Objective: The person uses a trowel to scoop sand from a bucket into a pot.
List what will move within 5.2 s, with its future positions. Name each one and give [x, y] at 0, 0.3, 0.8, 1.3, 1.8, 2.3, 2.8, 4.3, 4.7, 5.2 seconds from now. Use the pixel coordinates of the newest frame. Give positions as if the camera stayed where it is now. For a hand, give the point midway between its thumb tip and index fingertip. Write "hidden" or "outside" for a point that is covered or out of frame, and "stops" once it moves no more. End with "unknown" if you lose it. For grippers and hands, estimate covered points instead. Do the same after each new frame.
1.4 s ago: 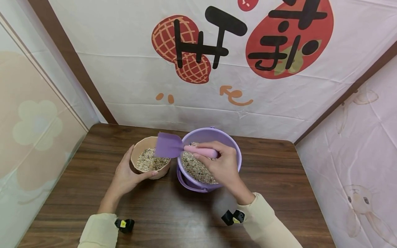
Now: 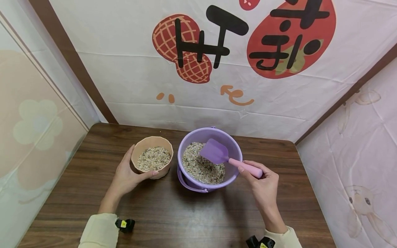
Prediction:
purple trowel with pink handle: [229, 160] [229, 160] [228, 160] [229, 161] [229, 161] [231, 152] [222, 148] [213, 156] [219, 154] [228, 158]
left hand: [137, 157] [137, 156] [155, 152] [177, 158] [181, 158] unknown
right hand: [234, 164] [234, 164] [234, 164] [234, 164] [233, 163] [232, 152] [222, 146] [216, 154] [225, 154] [235, 158]

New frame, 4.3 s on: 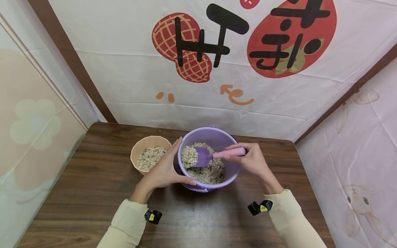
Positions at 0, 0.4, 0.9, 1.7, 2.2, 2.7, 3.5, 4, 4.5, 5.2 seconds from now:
purple trowel with pink handle: [213, 156] [219, 154] [228, 157] [228, 159] [228, 160] [228, 160] [224, 157] [198, 153] [183, 156] [180, 157]
right hand: [216, 154] [225, 153] [235, 157] [234, 161] [234, 161] [234, 161] [231, 158] [205, 153] [185, 155] [179, 156]

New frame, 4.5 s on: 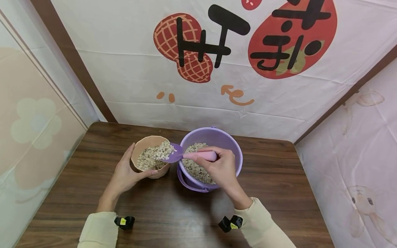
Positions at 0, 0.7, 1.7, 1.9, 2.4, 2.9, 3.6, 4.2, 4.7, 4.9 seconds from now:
purple trowel with pink handle: [184, 156] [181, 157] [183, 152] [190, 148] [220, 147] [232, 152] [232, 155] [225, 156] stops
right hand: [186, 155] [181, 156] [184, 149] [194, 146] [227, 146] [237, 151] [236, 154] [228, 154] [224, 155] [224, 155]

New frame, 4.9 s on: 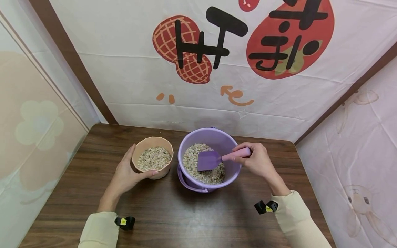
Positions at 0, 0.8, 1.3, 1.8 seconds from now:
left hand: [137, 157] [136, 156] [137, 148] [149, 133]

